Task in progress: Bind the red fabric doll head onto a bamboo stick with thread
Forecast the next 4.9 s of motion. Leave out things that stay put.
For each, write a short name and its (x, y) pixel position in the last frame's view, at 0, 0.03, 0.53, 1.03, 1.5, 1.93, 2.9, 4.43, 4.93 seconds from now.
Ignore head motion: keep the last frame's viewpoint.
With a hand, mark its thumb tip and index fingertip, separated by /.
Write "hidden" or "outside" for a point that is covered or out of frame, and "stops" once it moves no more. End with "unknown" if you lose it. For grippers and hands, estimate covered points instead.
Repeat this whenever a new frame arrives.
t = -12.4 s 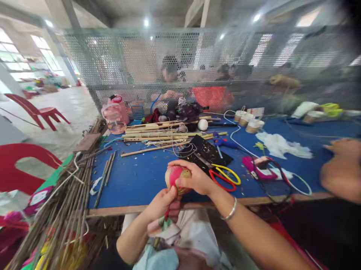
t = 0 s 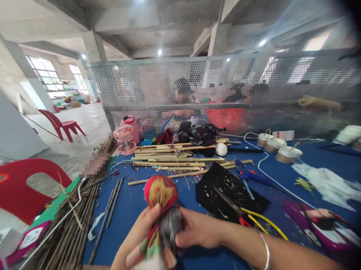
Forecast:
red fabric doll head on bamboo stick: (161, 194) (162, 191) (142, 189) (151, 197) (143, 200) (142, 201) (167, 181) hidden (148, 208)
grey ball of thread: (171, 224) (173, 222) (153, 219) (162, 228) (167, 141) (175, 138) hidden hidden (168, 134)
left hand: (163, 205)/(172, 207) (164, 202)/(175, 205) (144, 199)/(157, 200) (155, 208)/(162, 209) (143, 210)/(143, 225) (142, 209)/(140, 225) (175, 186)/(167, 196) unknown

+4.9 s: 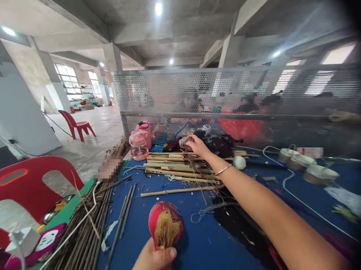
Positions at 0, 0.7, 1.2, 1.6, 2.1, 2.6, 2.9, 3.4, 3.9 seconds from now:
red fabric doll head on bamboo stick: (166, 224) (186, 239) (182, 244) (178, 243) (184, 248) (183, 257) (172, 238) (171, 233) (159, 225)
grey ball of thread: (184, 143) outside outside outside outside outside outside (196, 269) (184, 258)
left hand: (175, 249)/(175, 241) outside/(207, 253) outside/(199, 267) outside/(197, 262) outside/(205, 266) outside/(205, 269) outside/(192, 260) outside/(187, 253) (179, 263)/(175, 239)
right hand: (187, 143)/(187, 140) outside/(197, 257) outside outside outside (207, 266)/outside outside unknown

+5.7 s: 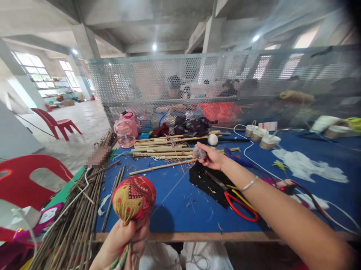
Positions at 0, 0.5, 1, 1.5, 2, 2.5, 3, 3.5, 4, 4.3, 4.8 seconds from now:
red fabric doll head on bamboo stick: (134, 199) (144, 189) (151, 183) (145, 186) (160, 184) (215, 219) (162, 173) (188, 185) (178, 184) (182, 194) (176, 190)
grey ball of thread: (199, 153) (164, 128) (168, 131) (172, 133) stops
right hand: (195, 147)/(194, 154) (164, 133)/(160, 128) (161, 144)/(152, 137) (171, 121)/(172, 122) (191, 192)/(190, 197) (185, 175)/(184, 178) (210, 157)/(207, 160) (185, 203)/(176, 187) (191, 220)/(189, 228) (199, 219)/(192, 226) (193, 204)/(192, 212)

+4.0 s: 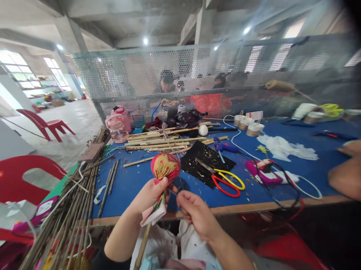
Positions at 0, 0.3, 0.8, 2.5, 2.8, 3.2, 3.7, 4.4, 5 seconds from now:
red fabric doll head on bamboo stick: (166, 167) (169, 175) (164, 171) (187, 206) (155, 176) (163, 184) (148, 181) (150, 178) (155, 181)
left hand: (169, 177)/(173, 191) (169, 185)/(167, 202) (162, 180)/(159, 196) (180, 215)/(185, 219) (153, 191)/(155, 202) (166, 200)/(170, 204) (145, 194)/(149, 202) (151, 190)/(154, 194) (156, 197)/(159, 202)
right hand: (177, 196)/(177, 204) (184, 194)/(179, 202) (179, 182)/(178, 190) (162, 190)/(181, 187) (163, 186)/(173, 192) (162, 198)/(172, 204) (163, 185)/(180, 191) (172, 192)/(194, 199) (158, 195)/(171, 202)

